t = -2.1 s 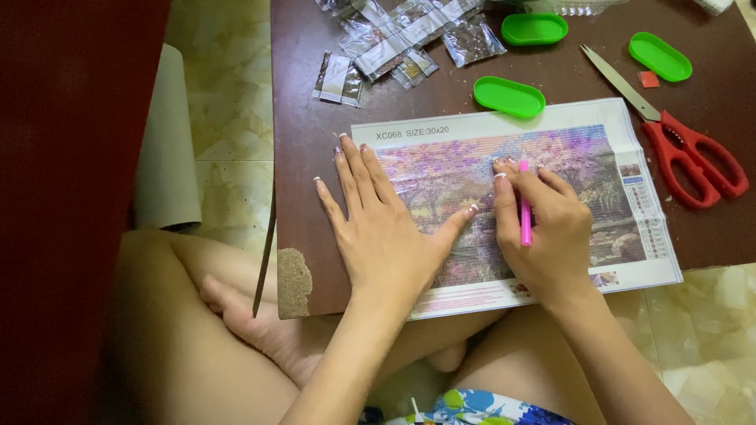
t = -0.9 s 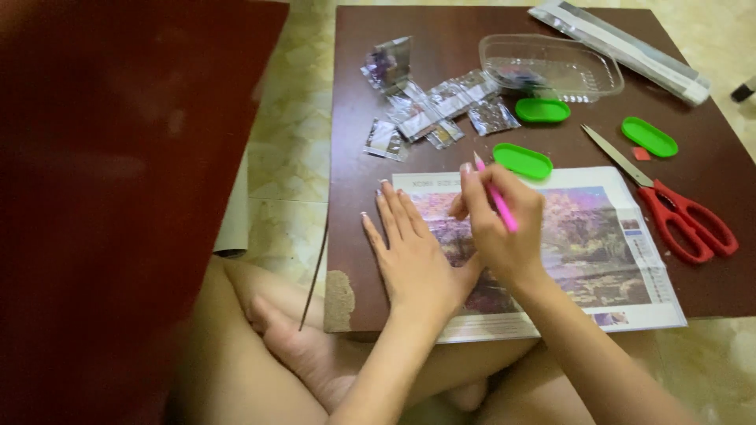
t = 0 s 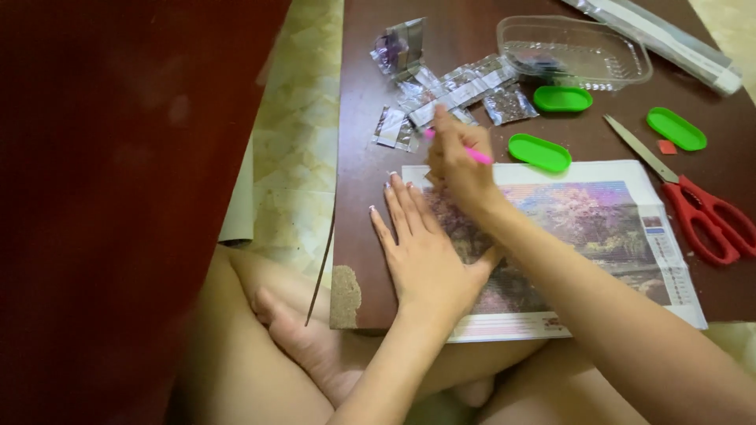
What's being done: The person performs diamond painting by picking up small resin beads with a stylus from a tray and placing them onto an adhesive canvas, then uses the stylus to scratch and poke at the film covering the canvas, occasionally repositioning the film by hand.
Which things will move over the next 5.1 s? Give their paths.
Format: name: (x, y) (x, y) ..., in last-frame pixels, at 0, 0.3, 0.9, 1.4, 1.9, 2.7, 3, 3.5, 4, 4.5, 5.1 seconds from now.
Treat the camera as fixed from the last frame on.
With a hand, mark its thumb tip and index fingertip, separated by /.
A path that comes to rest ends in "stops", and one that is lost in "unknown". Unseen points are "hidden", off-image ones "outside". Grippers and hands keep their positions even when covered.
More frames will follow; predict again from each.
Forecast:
pink stylus pen: (461, 146) (481, 149) (475, 125) (467, 138) (477, 143) (469, 163) (459, 163) (462, 165) (469, 164) (488, 166) (516, 165)
left hand: (500, 255)/(414, 189) (508, 255)/(413, 186) (498, 256)/(409, 187) (499, 248)/(412, 186) (498, 247)/(417, 182) (466, 230)/(428, 178) (471, 230)/(428, 179) (473, 230)/(428, 180) (471, 230)/(428, 179) (465, 253)/(425, 180) (489, 235)/(415, 179)
right hand: (442, 106)/(448, 159) (461, 108)/(471, 159) (463, 161)/(444, 116) (459, 156)/(452, 168) (454, 145)/(461, 154) (443, 158)/(446, 168) (437, 160)/(445, 179) (446, 166)/(453, 182) (449, 160)/(451, 173) (462, 166)/(469, 175) (498, 165)/(498, 167)

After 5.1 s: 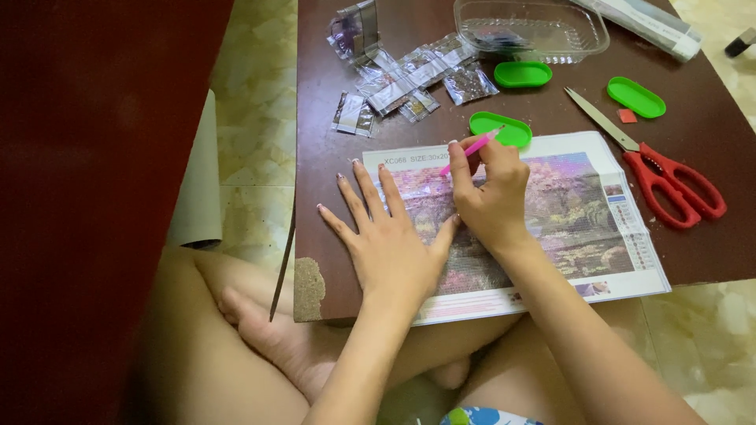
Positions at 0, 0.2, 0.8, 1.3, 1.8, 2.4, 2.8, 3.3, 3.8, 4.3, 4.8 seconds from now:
pink stylus pen: (472, 149) (482, 150) (459, 162) (504, 139) (512, 141) (449, 164) (417, 146) (415, 150) (466, 122) (711, 111) (650, 113)
left hand: (454, 221)/(376, 169) (454, 220)/(374, 169) (447, 223)/(372, 171) (453, 216)/(369, 168) (453, 217)/(369, 170) (446, 223)/(370, 171) (446, 228)/(374, 172) (449, 224)/(373, 169) (440, 212)/(368, 176) (496, 134)/(481, 124) (601, 135)/(587, 122)
right hand: (455, 150)/(455, 152) (462, 149)/(461, 150) (437, 166)/(441, 166) (486, 133)/(478, 143) (493, 133)/(485, 141) (429, 167)/(432, 167) (396, 155)/(400, 155) (401, 155)/(411, 167) (439, 127)/(443, 138) (693, 117)/(680, 123) (609, 137)/(627, 132)

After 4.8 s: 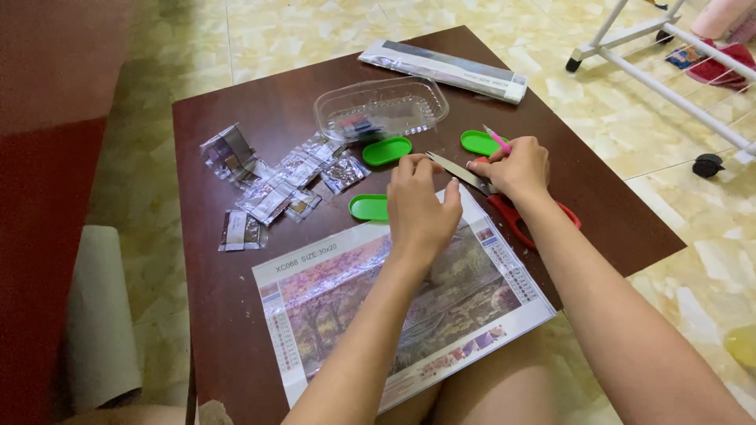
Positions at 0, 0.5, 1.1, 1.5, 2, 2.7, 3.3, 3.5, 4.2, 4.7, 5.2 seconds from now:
pink stylus pen: (502, 145) (503, 142) (386, 212) (336, 275) (312, 283) (331, 259) (334, 270) (331, 272) (335, 268) (328, 274) (319, 284)
small red wax square: (481, 161) (478, 158) (336, 210) (258, 286) (257, 307) (260, 309) (262, 313) stops
left hand: (455, 186)/(441, 177) (450, 183)/(439, 175) (335, 203)/(354, 193) (277, 258)/(300, 242) (268, 279)/(280, 279) (267, 285)/(276, 280) (269, 286)/(281, 281) stops
right hand: (478, 172)/(491, 164) (475, 170)/(488, 158) (338, 201)/(347, 207) (282, 253)/(298, 266) (319, 275)/(307, 218) (308, 266)/(307, 246) (315, 261)/(309, 267) (312, 262)/(308, 270) (321, 257)/(313, 265) (308, 265)/(303, 274) (296, 276)/(292, 286)

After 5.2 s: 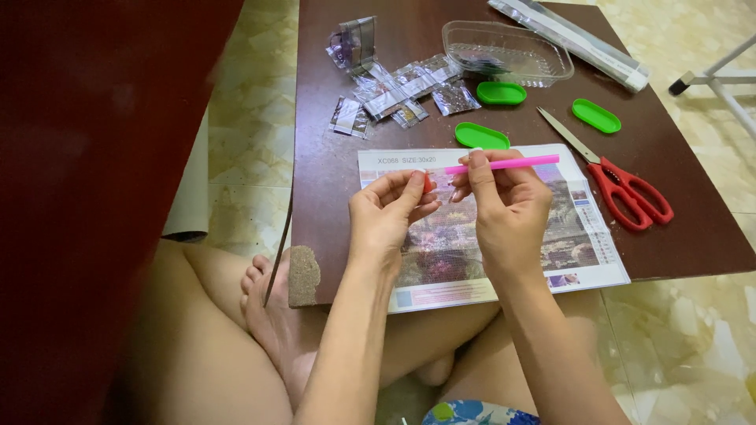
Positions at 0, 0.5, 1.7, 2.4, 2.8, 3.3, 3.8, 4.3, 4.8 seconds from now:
pink stylus pen: (496, 165) (487, 168) (518, 180) (501, 173) (500, 167) (496, 171) stops
small red wax square: (426, 183) (426, 184) (455, 194) (443, 191) (443, 195) stops
left hand: (420, 171)/(421, 177) (417, 173)/(421, 177) (448, 183)/(452, 183) (434, 182)/(435, 183) (437, 187)/(437, 188) (428, 186)/(429, 186) (428, 186)/(432, 186) (432, 187)/(433, 188) (434, 190)/(432, 186)
right hand: (479, 151)/(467, 162) (462, 158)/(456, 166) (489, 174)/(481, 182) (472, 168)/(464, 176) (474, 163)/(471, 176) (467, 167)/(464, 175) stops

